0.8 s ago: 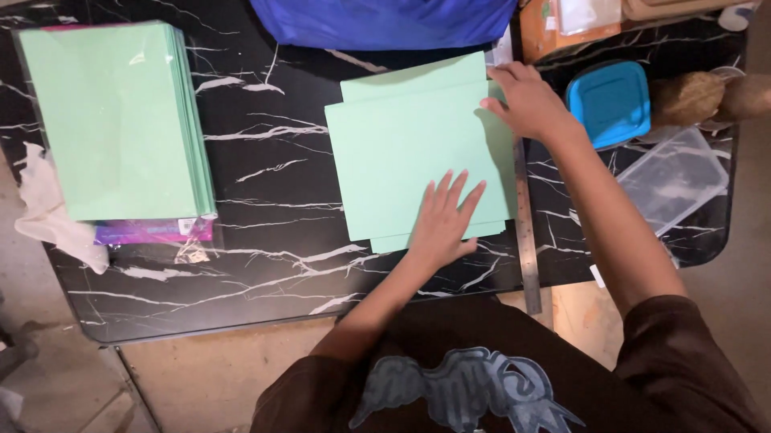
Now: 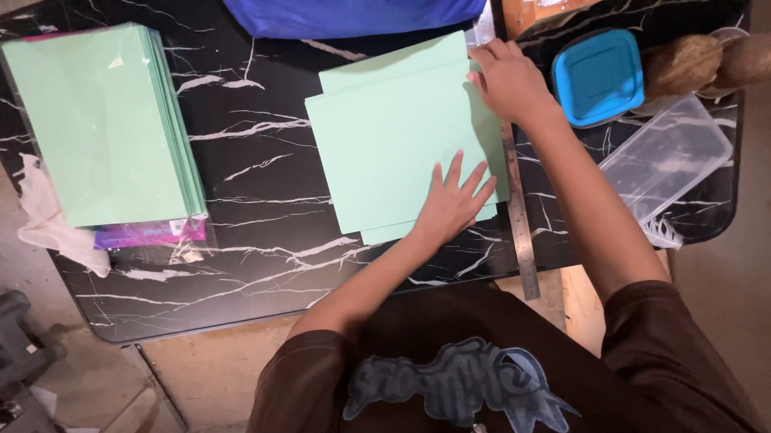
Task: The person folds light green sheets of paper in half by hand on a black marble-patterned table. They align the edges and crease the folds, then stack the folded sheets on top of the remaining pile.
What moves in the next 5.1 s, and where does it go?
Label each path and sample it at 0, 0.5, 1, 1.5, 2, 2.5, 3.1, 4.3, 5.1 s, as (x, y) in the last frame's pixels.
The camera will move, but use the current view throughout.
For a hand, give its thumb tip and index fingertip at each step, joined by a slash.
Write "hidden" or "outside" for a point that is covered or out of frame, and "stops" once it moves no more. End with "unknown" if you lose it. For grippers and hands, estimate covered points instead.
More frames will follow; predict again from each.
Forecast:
light green paper sheet: (407, 149) (408, 147) (397, 149) (394, 146) (399, 143) (409, 137) (413, 135) (395, 155) (392, 169)
left hand: (470, 217)/(491, 177) (471, 214)/(486, 181) (489, 202)/(501, 173) (495, 188)/(508, 163) (500, 147)/(487, 112) (485, 66)/(463, 57) (470, 68)/(458, 58) (314, 152)/(323, 156) (316, 122)/(303, 96)
right hand: (472, 77)/(473, 51) (470, 79)/(472, 50) (478, 74)/(463, 54) (473, 65)/(464, 55) (539, 106)/(530, 99) (502, 211)/(492, 204) (511, 209)/(490, 203) (489, 149)/(494, 140) (335, 258)/(310, 210)

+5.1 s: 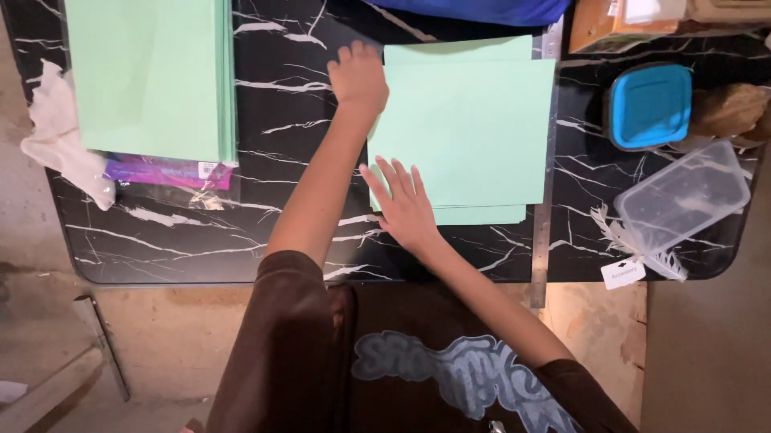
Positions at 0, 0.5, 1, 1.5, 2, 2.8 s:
left hand: (369, 81)/(360, 52) (372, 86)/(372, 74) (371, 91)/(373, 74) (378, 85)/(343, 61) (405, 227)/(393, 215) (410, 232)/(399, 216)
right hand: (375, 222)/(366, 166) (382, 210)/(366, 155) (382, 212)/(364, 157) (526, 223)/(546, 212) (529, 208)/(537, 199) (526, 211)/(532, 205)

